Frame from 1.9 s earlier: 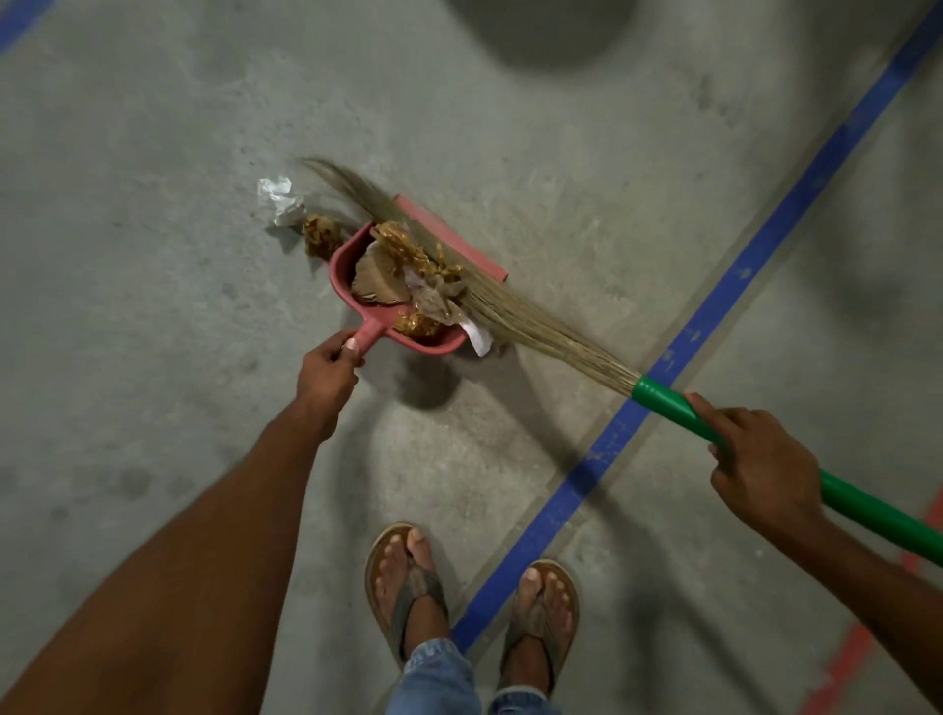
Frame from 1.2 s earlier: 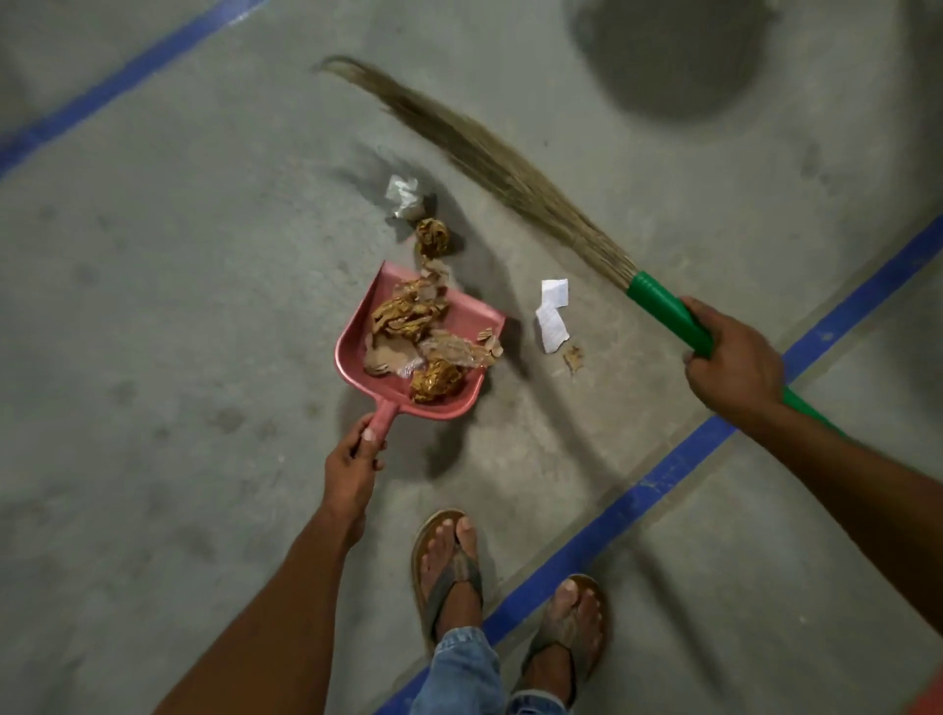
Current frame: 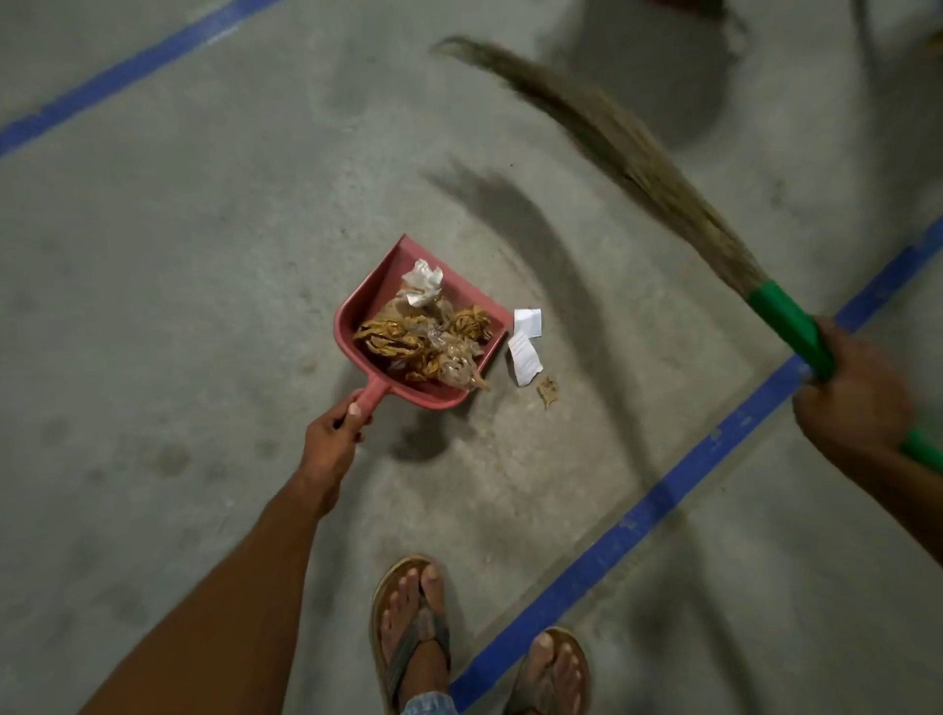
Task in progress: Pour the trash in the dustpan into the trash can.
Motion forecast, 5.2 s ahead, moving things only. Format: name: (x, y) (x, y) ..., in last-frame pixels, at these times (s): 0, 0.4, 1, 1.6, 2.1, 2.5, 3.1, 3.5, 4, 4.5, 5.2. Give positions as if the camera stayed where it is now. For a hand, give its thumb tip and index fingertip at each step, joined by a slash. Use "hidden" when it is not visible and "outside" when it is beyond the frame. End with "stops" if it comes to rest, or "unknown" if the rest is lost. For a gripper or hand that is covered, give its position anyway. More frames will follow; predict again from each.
pink plastic dustpan: (418, 330) (407, 337) (402, 399) (444, 474) (410, 500) (379, 538) (422, 498) (489, 373) outside hidden outside
grass broom with green handle: (763, 296) (679, 324) (820, 495) (684, 602) (784, 630) (673, 571) (788, 703) outside outside hidden outside
pile of crumpled brown wrappers: (420, 342) (406, 347) (398, 390) (438, 438) (412, 456) (385, 489) (423, 443) (426, 370) (519, 47) outside outside
crumpled white paper ball: (421, 282) (399, 292) (408, 335) (427, 382) (399, 401) (363, 439) (405, 387) (403, 275) outside outside outside
crumpled brown tape ball: (470, 323) (450, 326) (454, 354) (467, 411) (441, 425) (403, 459) (445, 427) (467, 323) outside outside outside
white paper slip: (525, 357) (525, 357) (525, 357) (480, 433) (436, 572) (436, 572) hidden hidden hidden hidden hidden
left hand: (358, 400)/(359, 391) (350, 397)/(353, 395) (331, 491)/(335, 475) (382, 547)/(389, 535) (332, 591)/(343, 569) (307, 637)/(313, 615) (326, 623)/(342, 593) (255, 649)/(302, 575) outside unknown
right hand: (808, 378)/(811, 314) (748, 393)/(724, 341) (878, 604)/(876, 525) (758, 710)/(740, 633) outside/(863, 688) (748, 669)/(729, 591) outside outside unknown

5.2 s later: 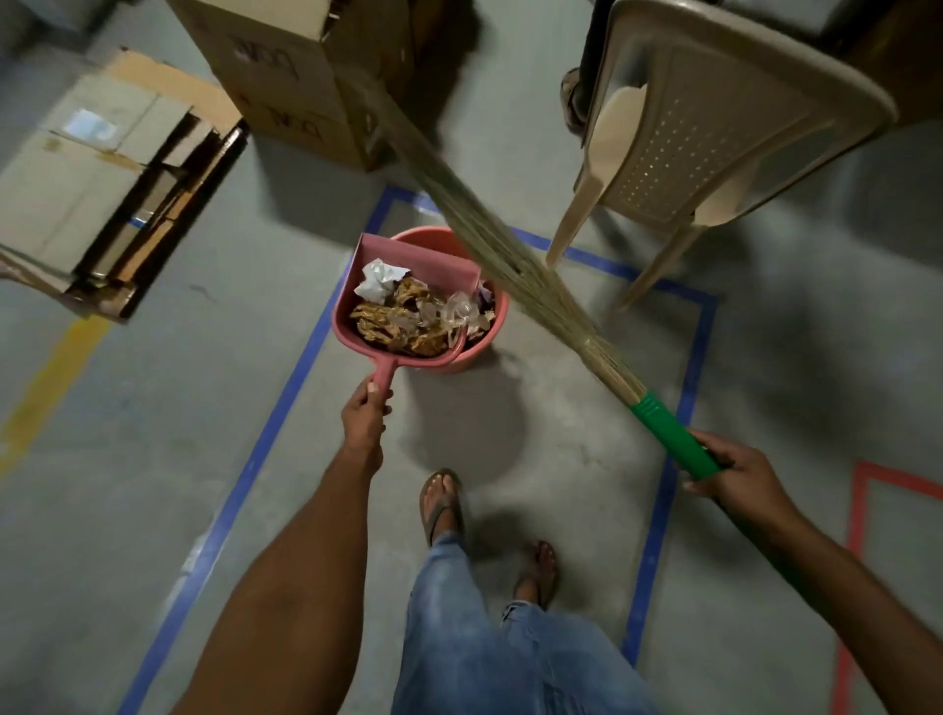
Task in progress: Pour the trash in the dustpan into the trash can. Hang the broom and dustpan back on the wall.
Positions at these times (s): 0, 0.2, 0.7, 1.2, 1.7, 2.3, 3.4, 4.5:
pink plastic dustpan: (408, 302) (400, 300) (415, 308) (425, 293) (428, 289) (399, 278) outside outside
grass broom with green handle: (647, 407) (633, 407) (622, 440) (599, 453) (579, 471) (605, 492) outside outside
pile of crumpled brown wrappers: (408, 321) (403, 324) (447, 318) stops
left hand: (374, 379)/(380, 374) (374, 345)/(379, 357) (410, 266)/(401, 269) (425, 250)/(424, 260) (447, 275)/(446, 275) (386, 294)/(389, 304) outside outside
right hand: (689, 496)/(675, 435) (659, 500)/(648, 455) (625, 506)/(632, 491) (599, 520)/(607, 501) (573, 528)/(583, 512) (602, 555)/(606, 551) outside outside

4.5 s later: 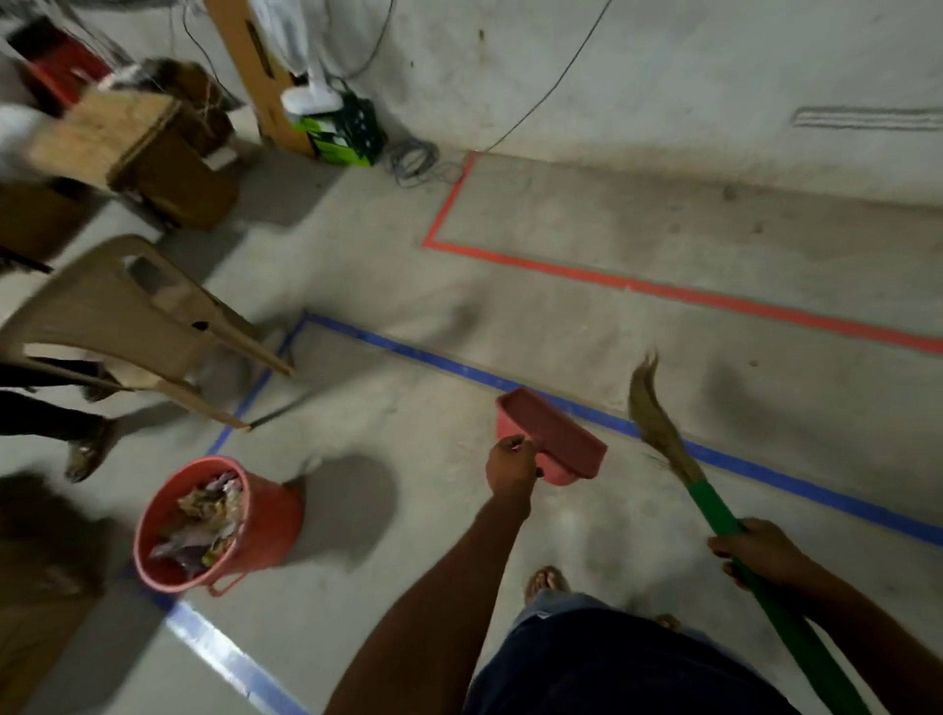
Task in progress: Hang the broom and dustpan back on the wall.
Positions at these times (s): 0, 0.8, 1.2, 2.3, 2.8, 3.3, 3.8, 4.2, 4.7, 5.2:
pink plastic dustpan: (550, 436) (728, 369) (934, 308) outside outside outside outside hidden hidden hidden
grass broom with green handle: (701, 491) (810, 479) outside outside outside outside outside hidden hidden hidden
left hand: (537, 437)/(528, 441) (718, 374)/(699, 377) (906, 307)/(892, 308) outside outside outside unknown
right hand: (712, 549)/(722, 549) (857, 500)/(857, 505) outside outside outside outside unknown

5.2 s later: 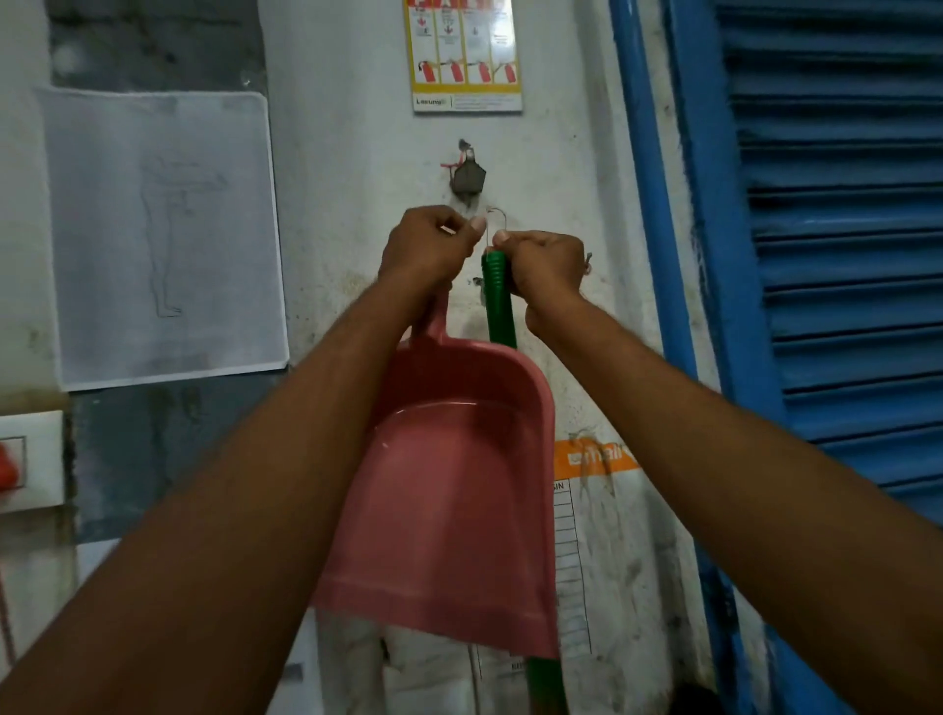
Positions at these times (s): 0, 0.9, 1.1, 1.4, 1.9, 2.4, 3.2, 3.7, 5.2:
pink plastic dustpan: (445, 486) (418, 391) (439, 408) (414, 431) (436, 448) (435, 456) (479, 468) (520, 436) (471, 362)
grass broom with green handle: (544, 686) (532, 518) (507, 545) (490, 566) (527, 565) stops
left hand: (482, 213)/(475, 238) (447, 189)/(442, 192) (450, 210)/(444, 218) (410, 138)/(385, 167) (437, 136)/(435, 161) (467, 175)/(453, 214) (450, 230)/(454, 209) (493, 197)/(482, 197) (447, 209)/(449, 214)
right hand: (495, 241)/(497, 242) (510, 177)/(492, 179) (492, 214)/(485, 215) (462, 207)/(466, 229) (466, 201)/(465, 224) (469, 230)/(466, 236) (468, 243)/(466, 247) (502, 215)/(495, 221) (489, 203)/(493, 212)

